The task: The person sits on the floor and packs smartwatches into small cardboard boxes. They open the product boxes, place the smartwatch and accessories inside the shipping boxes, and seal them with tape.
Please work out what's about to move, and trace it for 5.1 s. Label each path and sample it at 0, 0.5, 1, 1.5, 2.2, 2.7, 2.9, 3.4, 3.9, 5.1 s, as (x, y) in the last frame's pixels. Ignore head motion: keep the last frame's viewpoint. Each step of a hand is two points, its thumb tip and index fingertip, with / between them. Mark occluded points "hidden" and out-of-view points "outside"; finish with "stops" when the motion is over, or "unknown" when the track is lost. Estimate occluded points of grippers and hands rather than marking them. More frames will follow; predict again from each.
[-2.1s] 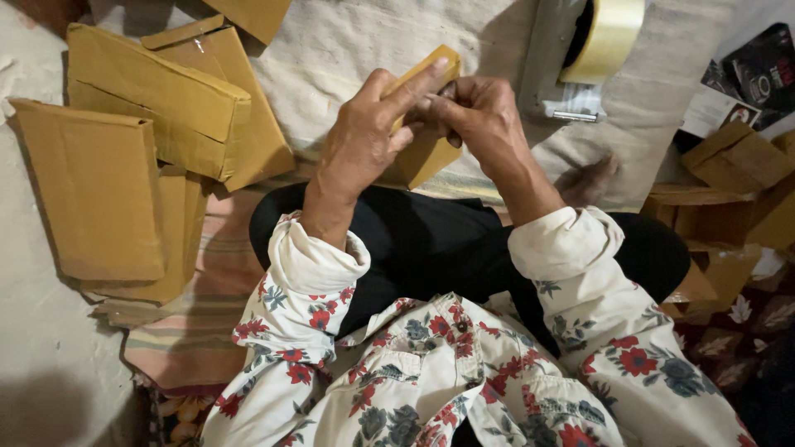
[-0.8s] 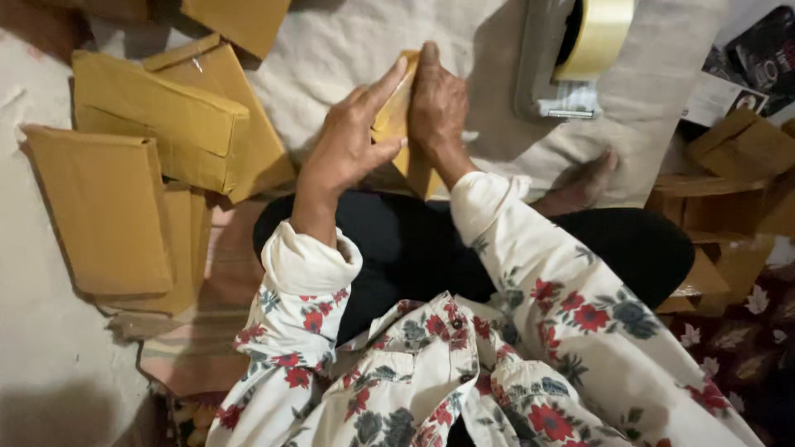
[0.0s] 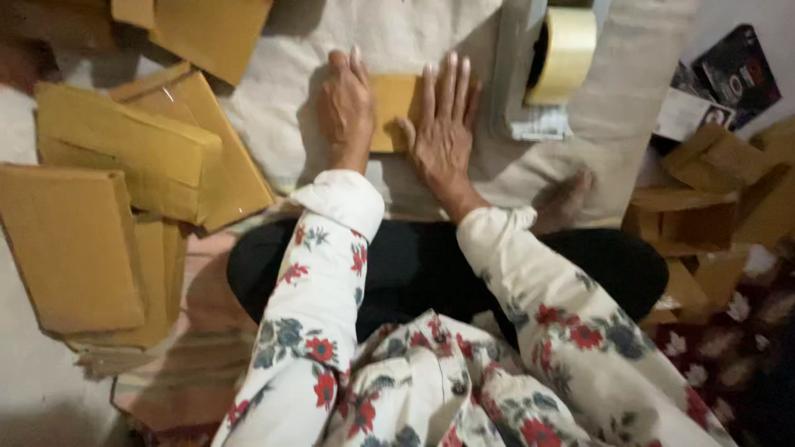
small brown cardboard shipping box: (400, 113) (404, 117) (396, 113) (405, 106) (412, 116) (410, 116) (413, 120) (407, 100) (406, 96) (411, 78)
left hand: (355, 59)/(346, 69) (355, 55)/(345, 64) (356, 57)/(345, 66) (410, 86)/(369, 52) (424, 98)/(374, 59) (414, 172)/(410, 67) (409, 165)/(413, 67) (391, 67)/(374, 42) (394, 82)/(365, 48) (371, 104)/(381, 35)
right hand: (397, 114)/(431, 67) (420, 108)/(440, 63) (407, 96)/(422, 57) (420, 88)/(451, 60) (419, 104)/(442, 61) (404, 159)/(426, 68) (409, 151)/(428, 67) (403, 67)/(423, 48) (409, 95)/(445, 53) (422, 108)/(438, 56)

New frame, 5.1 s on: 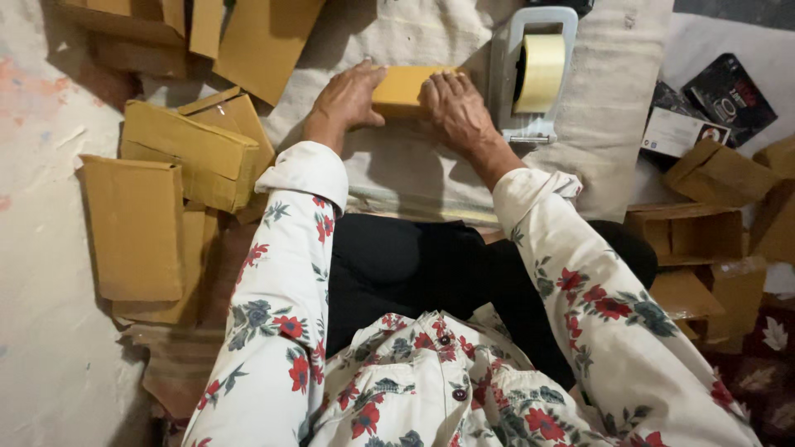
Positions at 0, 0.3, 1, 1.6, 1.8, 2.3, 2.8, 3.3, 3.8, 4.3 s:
small brown cardboard shipping box: (407, 92) (403, 99) (426, 177) outside outside outside stops
left hand: (379, 121)/(386, 65) (380, 84)/(360, 72) (405, 128)/(383, 141) (393, 228)/(376, 223) (386, 218)/(371, 211) (391, 203)/(381, 205) (386, 199)/(381, 206) (393, 195)/(392, 201) (398, 199)/(394, 205) (395, 201)/(382, 204)
right hand: (421, 122)/(431, 78) (427, 94)/(456, 87) (487, 126)/(490, 141) (719, 184)/(723, 184) (718, 167)/(710, 169) (508, 186)/(516, 174) (512, 175)/(520, 165) (463, 213)/(472, 200) (450, 216)/(463, 205) (445, 218)/(459, 208)

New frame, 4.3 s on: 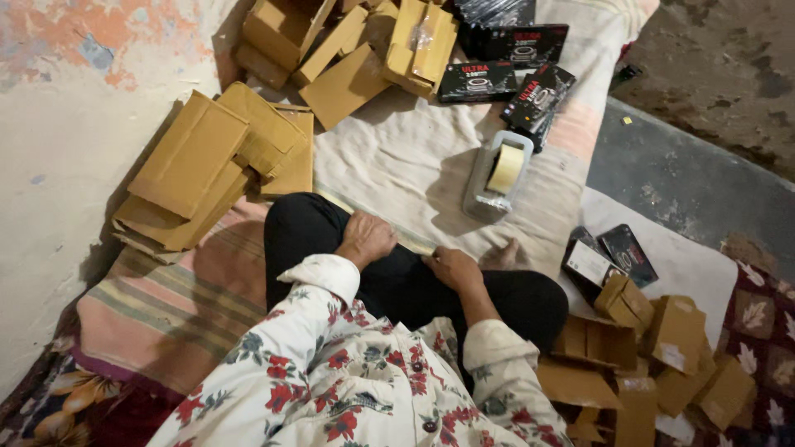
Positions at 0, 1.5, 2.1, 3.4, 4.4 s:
black Ultra smartwatch box (lid): (538, 99) (529, 68) (518, 69) (412, 155) (402, 142)
left hand: (394, 233)/(381, 235) (436, 254)/(427, 251) (443, 258)/(429, 256) (403, 174)/(397, 184) (390, 166)/(380, 156)
right hand: (425, 260)/(436, 260) (503, 101)/(552, 80) (522, 118)/(541, 100) (401, 194)/(411, 184) (433, 196)/(429, 195)

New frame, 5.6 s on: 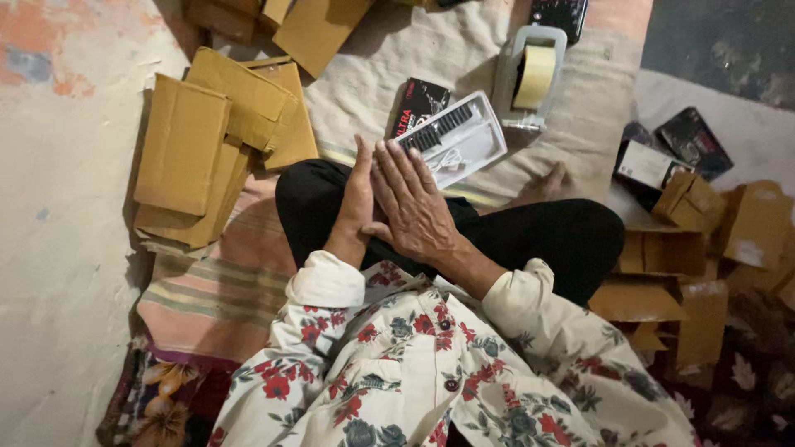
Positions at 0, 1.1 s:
white box tray with smartwatch and accessories: (447, 143) (403, 147)
left hand: (356, 138)/(402, 140) (313, 129)/(345, 101)
right hand: (364, 224)/(380, 155) (474, 129)/(481, 147)

